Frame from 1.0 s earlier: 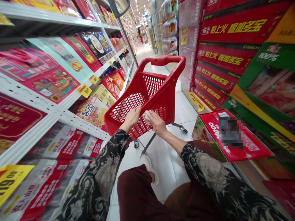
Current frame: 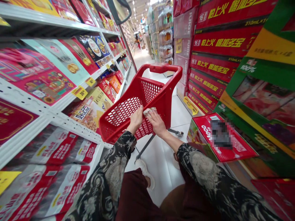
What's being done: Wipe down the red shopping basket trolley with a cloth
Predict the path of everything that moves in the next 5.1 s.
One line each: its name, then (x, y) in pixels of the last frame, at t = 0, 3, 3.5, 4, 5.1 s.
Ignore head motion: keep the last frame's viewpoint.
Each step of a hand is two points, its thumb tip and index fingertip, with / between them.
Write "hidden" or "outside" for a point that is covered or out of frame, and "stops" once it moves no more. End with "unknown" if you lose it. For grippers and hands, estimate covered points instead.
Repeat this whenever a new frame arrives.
red shopping basket trolley: (141, 107) (140, 114) (138, 117) (140, 111) (144, 105)
small white cloth: (147, 112) hidden (135, 114) (145, 105) (143, 113)
left hand: (141, 106)/(145, 110) (105, 132)/(107, 121) (109, 157)/(109, 141) (121, 154)/(118, 139) (139, 139)/(137, 129)

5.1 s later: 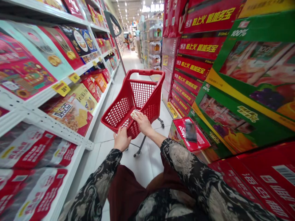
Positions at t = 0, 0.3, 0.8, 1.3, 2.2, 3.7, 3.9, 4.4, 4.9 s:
red shopping basket trolley: (135, 107) (135, 107) (136, 107) (136, 107) (135, 108) (131, 109) (131, 109) (130, 112) (129, 113)
small white cloth: (135, 114) (136, 114) (139, 129) (139, 120) (138, 121) (135, 117) (136, 123) (135, 115) (139, 122)
left hand: (130, 136)/(128, 127) (132, 135)/(132, 127) (133, 136)/(134, 124) (133, 135)/(135, 124) (136, 136)/(136, 122) (136, 127)/(131, 119) (136, 128)/(131, 120) (134, 130)/(129, 123) (139, 117)/(132, 114)
right hand: (138, 122)/(133, 118) (138, 121)/(133, 117) (143, 138)/(137, 133) (140, 129)/(135, 122) (138, 131)/(135, 124) (135, 127)/(132, 120) (138, 132)/(133, 126) (137, 123)/(133, 115) (138, 130)/(134, 125)

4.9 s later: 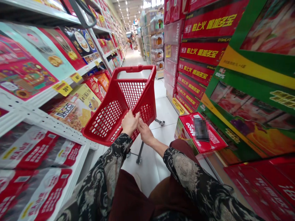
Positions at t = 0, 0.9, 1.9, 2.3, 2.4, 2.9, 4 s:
red shopping basket trolley: (127, 109) (130, 111) (129, 111) (124, 112) (124, 112) (120, 114) (121, 122)
small white cloth: (140, 120) (140, 120) (143, 117) (143, 103) (142, 107) (146, 95) (132, 113)
left hand: (138, 113)/(132, 110) (134, 120)/(131, 117) (134, 107)/(137, 112) (134, 105)/(137, 106) (133, 105)/(137, 107) (142, 110)/(138, 104) (125, 138)/(122, 128)
right hand: (139, 128)/(134, 122) (142, 130)/(137, 126) (146, 124)/(141, 121) (146, 112)/(140, 106) (146, 116)/(140, 111) (148, 104)/(144, 95) (132, 116)/(129, 116)

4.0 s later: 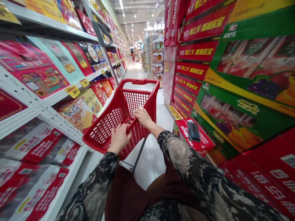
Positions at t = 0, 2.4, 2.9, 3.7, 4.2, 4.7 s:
red shopping basket trolley: (127, 120) hidden (137, 119) (136, 118) (137, 118) (139, 118)
small white cloth: (136, 113) hidden (146, 128) (140, 139) (141, 141) (148, 138)
right hand: (136, 116)/(133, 115) (116, 213)/outside outside (141, 126)/(138, 124) (144, 126)/(141, 122) (147, 127)/(146, 120)

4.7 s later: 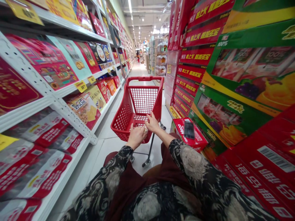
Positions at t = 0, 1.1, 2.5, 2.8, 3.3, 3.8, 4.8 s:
red shopping basket trolley: (140, 112) (136, 114) (138, 112) (138, 110) (138, 111) (133, 112) (138, 112)
small white cloth: (146, 130) (135, 132) (136, 129) (140, 128) (146, 125) (143, 127) (156, 117)
left hand: (146, 132)/(145, 130) (133, 134)/(134, 129) (134, 129)/(135, 124) (137, 131)/(133, 118) (132, 133)/(132, 125) (124, 127)/(119, 123) (126, 128)/(124, 121)
right hand: (146, 121)/(146, 115) (154, 120)/(152, 114) (155, 119)/(155, 113) (134, 129)/(132, 124) (147, 127)/(144, 125) (143, 128)/(140, 124) (157, 121)/(155, 113)

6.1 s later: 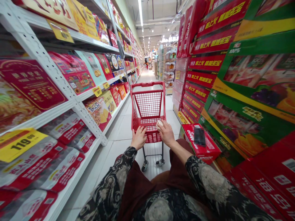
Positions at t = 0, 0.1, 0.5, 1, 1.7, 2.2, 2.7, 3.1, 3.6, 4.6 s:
small white cloth: (159, 124) (160, 125) (151, 127) (155, 126) (162, 125) (156, 127) (142, 129) (153, 128) (160, 131) (144, 125)
left hand: (146, 136)/(147, 129) (146, 136)/(147, 129) (145, 136)/(147, 129) (146, 136)/(147, 129) (145, 136)/(148, 129) (140, 136)/(139, 126) (137, 137)/(137, 126) (143, 135)/(143, 125) (155, 131)/(155, 127) (143, 132)/(141, 127)
right hand: (160, 130)/(156, 124) (161, 130)/(158, 124) (153, 132)/(150, 126) (157, 128)/(155, 124) (164, 129)/(160, 123) (158, 130)/(155, 125) (145, 132)/(141, 127) (155, 132)/(152, 125) (104, 175)/(105, 176) (140, 129)/(138, 124)

